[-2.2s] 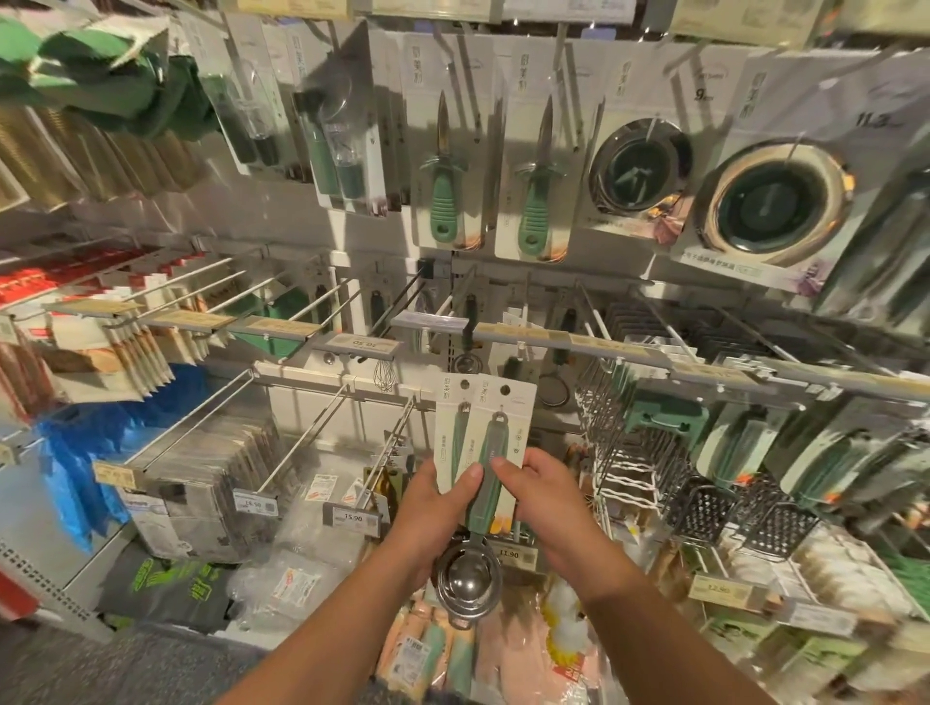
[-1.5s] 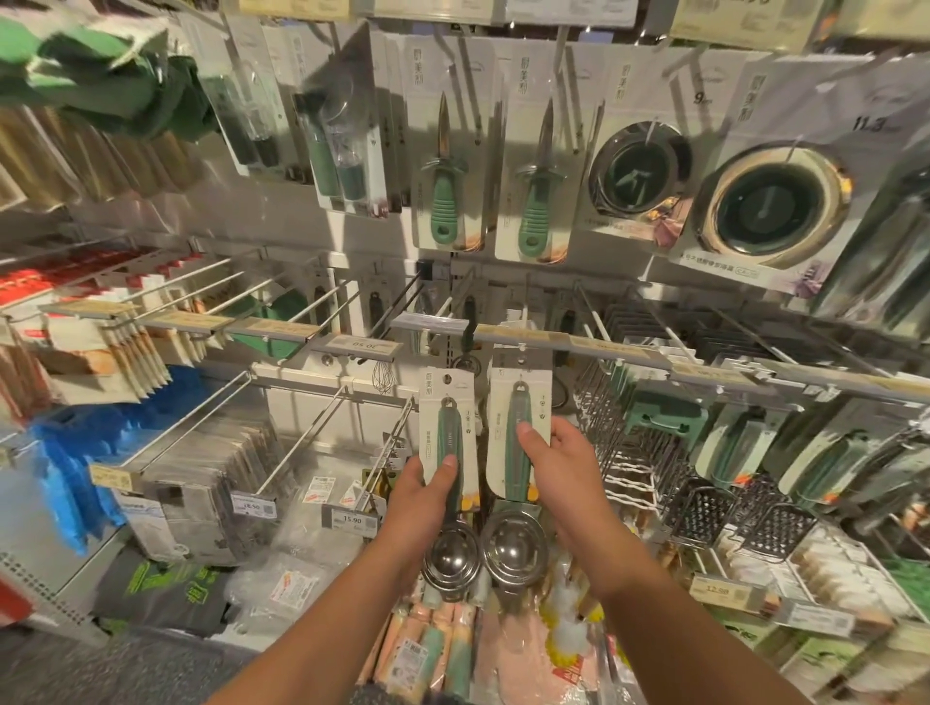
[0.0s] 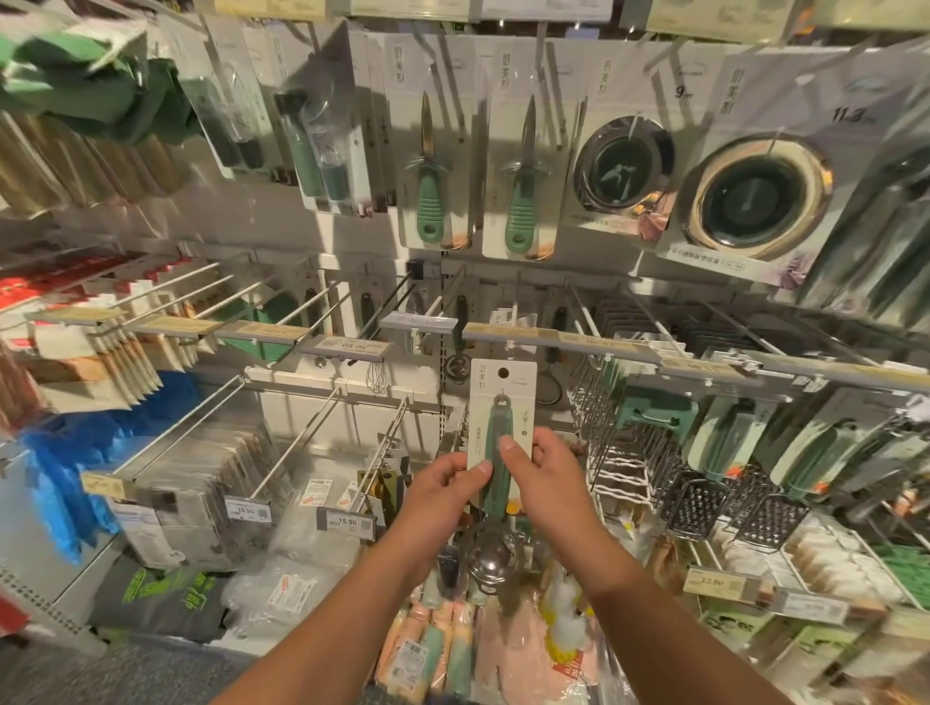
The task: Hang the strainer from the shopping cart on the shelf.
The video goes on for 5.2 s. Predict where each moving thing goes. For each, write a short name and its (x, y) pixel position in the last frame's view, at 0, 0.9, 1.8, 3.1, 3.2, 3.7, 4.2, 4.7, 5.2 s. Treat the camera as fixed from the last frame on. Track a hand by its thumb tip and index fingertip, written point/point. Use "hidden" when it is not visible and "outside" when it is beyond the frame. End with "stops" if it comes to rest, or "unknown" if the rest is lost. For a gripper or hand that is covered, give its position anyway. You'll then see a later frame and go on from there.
green-handled steel egg separator: (497, 474) (498, 403) (508, 399) stops
left hand: (489, 461)/(492, 462) (449, 465)/(458, 462) outside outside outside outside outside outside outside
right hand: (502, 434)/(499, 444) (514, 429)/(520, 443) outside unknown

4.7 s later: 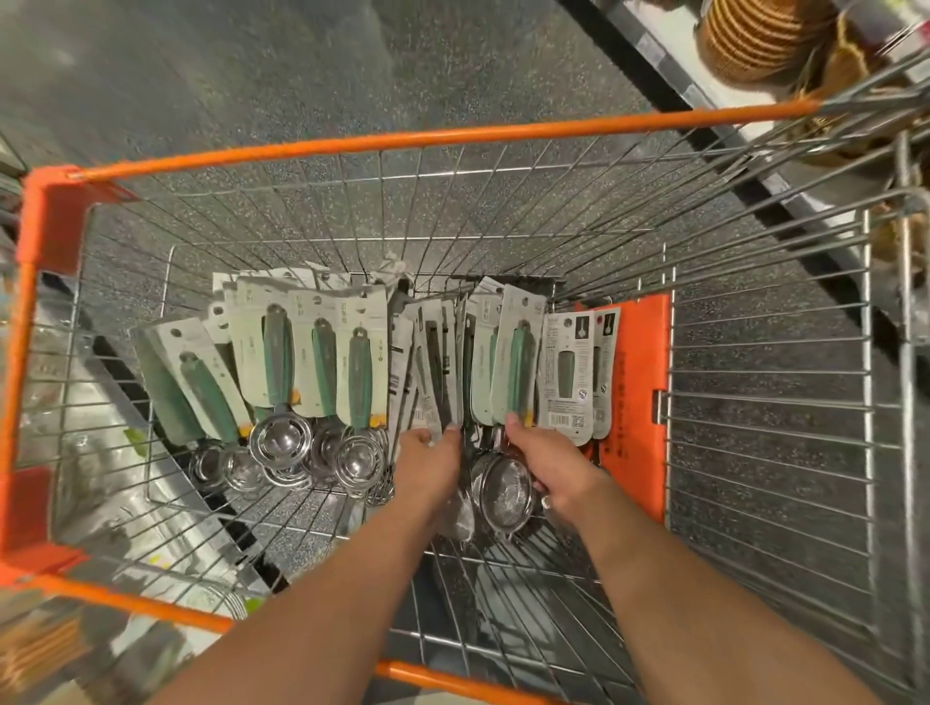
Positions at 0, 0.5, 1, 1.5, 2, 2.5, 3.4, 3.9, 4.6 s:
green-handled mesh strainer: (516, 407) (530, 406) (441, 384) hidden hidden hidden hidden hidden hidden
green-handled mesh strainer: (487, 392) (497, 389) (377, 607) outside hidden hidden hidden hidden hidden
green-handled mesh strainer: (465, 392) (466, 389) (380, 339) outside hidden hidden hidden hidden hidden
green-handled mesh strainer: (440, 400) (449, 397) (361, 367) outside hidden hidden hidden hidden hidden
left hand: (454, 423)/(436, 432) (452, 406)/(453, 423) (393, 357)/(449, 396) outside unknown
right hand: (496, 401)/(507, 429) (527, 403)/(522, 416) (437, 395)/(430, 414) outside unknown

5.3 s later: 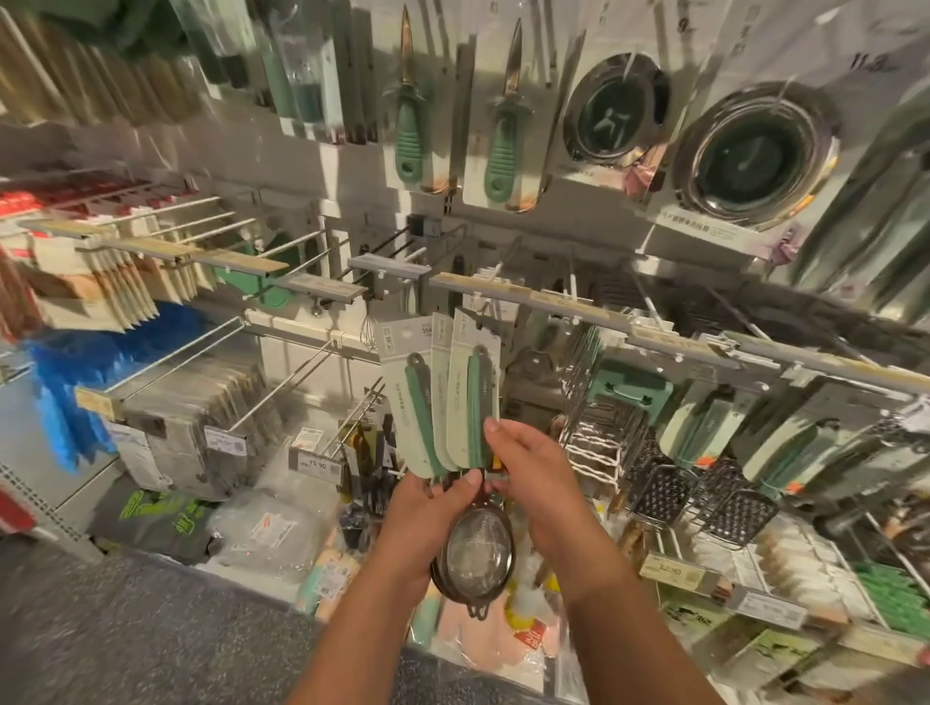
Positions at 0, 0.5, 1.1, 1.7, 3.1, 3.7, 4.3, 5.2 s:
green-handled mesh strainer: (475, 448) (518, 475) (551, 466) (544, 391) hidden hidden hidden hidden
green-handled mesh strainer: (443, 429) (471, 440) (479, 464) (458, 465) (550, 458) (540, 396) (555, 378) hidden
green-handled mesh strainer: (421, 436) (438, 441) (446, 452) (419, 455) (461, 465) (455, 472) (500, 488) (546, 433)
left hand: (480, 478)/(472, 446) (475, 462)/(478, 447) (481, 480)/(483, 475) (455, 464)/(457, 472) (459, 456)/(477, 511) (451, 459)/(462, 465) (498, 483)/(501, 518) (492, 457)/(502, 457)
right hand: (488, 421)/(475, 425) (515, 460)/(522, 447) (544, 452)/(562, 442) (541, 417)/(571, 402) (545, 446)/(544, 438) (553, 399)/(565, 391) (506, 456)/(503, 451) (557, 379)/(555, 384)

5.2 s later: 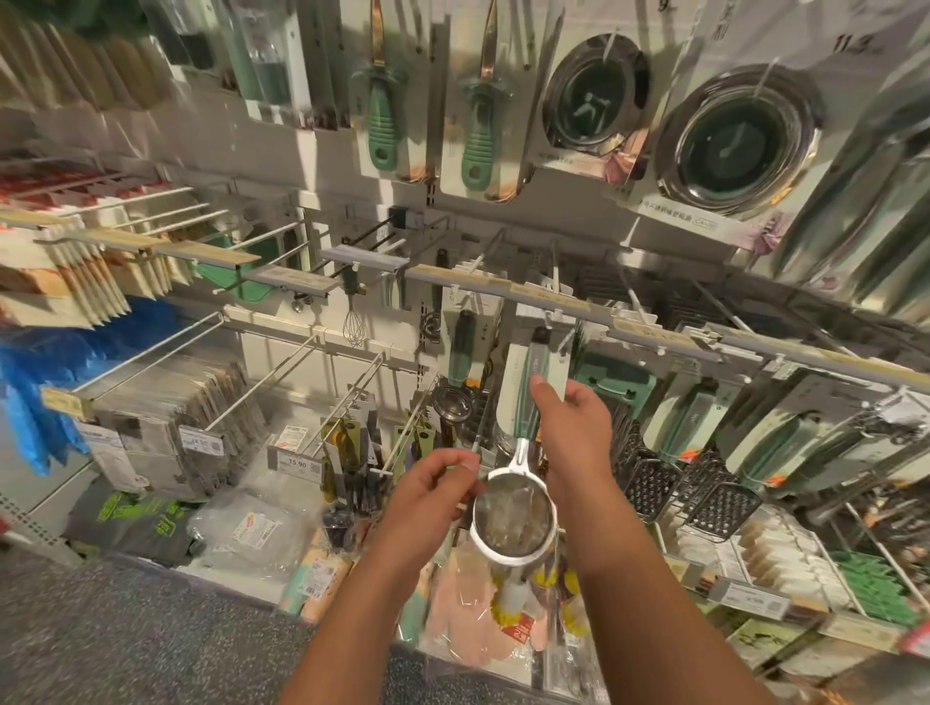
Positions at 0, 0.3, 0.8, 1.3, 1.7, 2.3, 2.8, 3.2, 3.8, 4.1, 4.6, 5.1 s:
green-handled mesh strainer: (526, 429) (506, 397) (522, 377) hidden hidden hidden hidden hidden hidden hidden hidden hidden
left hand: (472, 454)/(482, 454) (455, 461)/(463, 459) (485, 502)/(493, 507) outside outside outside outside outside outside outside outside outside
right hand: (538, 373)/(537, 379) (527, 381)/(541, 389) (558, 524)/(547, 540) outside outside unknown

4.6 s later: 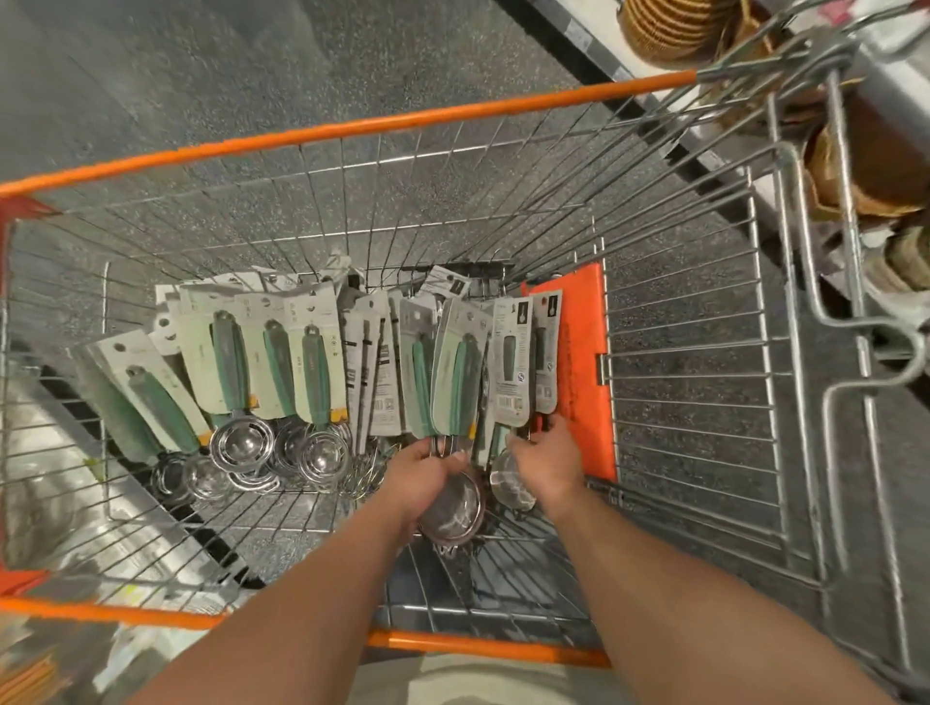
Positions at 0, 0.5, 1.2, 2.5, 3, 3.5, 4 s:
green-handled mesh strainer: (546, 378) (546, 378) (546, 378) (532, 394) (520, 401) (522, 363) (422, 318)
green-handled mesh strainer: hidden hidden hidden (441, 371) (464, 368) (473, 355) (390, 321)
bunch of green-handled mesh strainers: (448, 419) (433, 420) (422, 392) (403, 394) (417, 388) (426, 370) (315, 327)
left hand: (467, 461)/(454, 454) (456, 456)/(437, 452) (447, 425)/(444, 423) (431, 438)/(432, 436) (447, 438)/(442, 431) (474, 410)/(467, 404) (386, 387)/(390, 384)
right hand: (510, 436)/(546, 413) (511, 415)/(523, 434) (478, 383)/(460, 401) (524, 431)/(541, 408) (506, 434)/(515, 429) (484, 400)/(480, 388) (399, 334)/(393, 334)

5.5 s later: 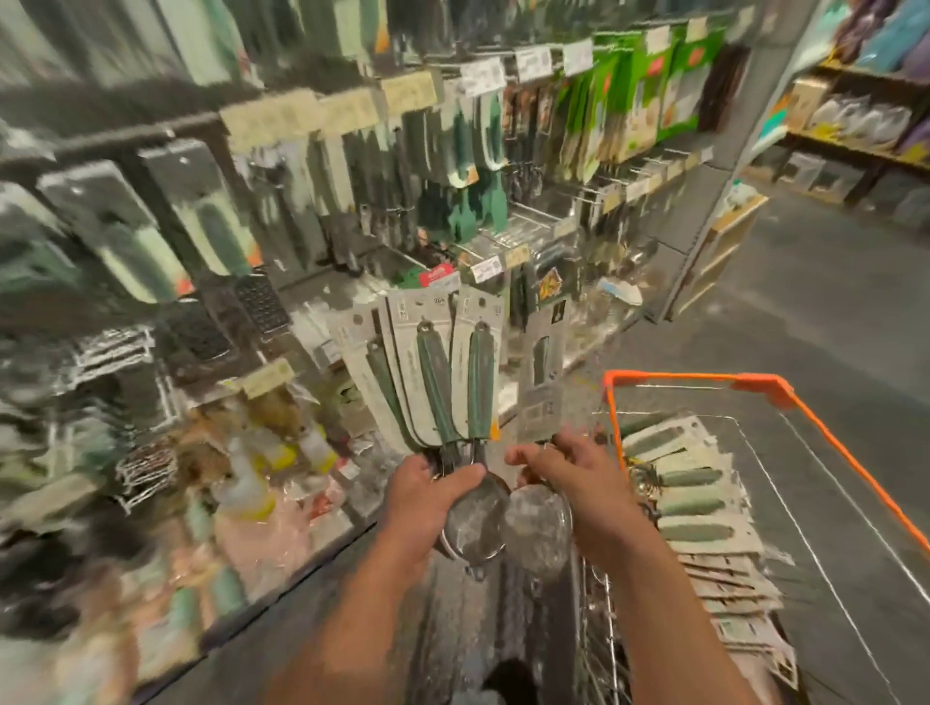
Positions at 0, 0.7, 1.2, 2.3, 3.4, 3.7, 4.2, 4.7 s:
green-handled mesh strainer: (541, 429) outside outside outside outside outside hidden hidden
green-handled mesh strainer: (480, 422) (24, 547) outside outside outside outside outside outside
bunch of green-handled mesh strainers: (424, 422) outside outside outside outside outside outside outside
left hand: (490, 472)/(461, 469) (67, 606)/(42, 601) (10, 554)/outside outside outside outside outside outside
right hand: (520, 452)/(523, 460) (70, 512)/(130, 486) (62, 444)/(79, 451) outside/(2, 362) outside outside outside outside

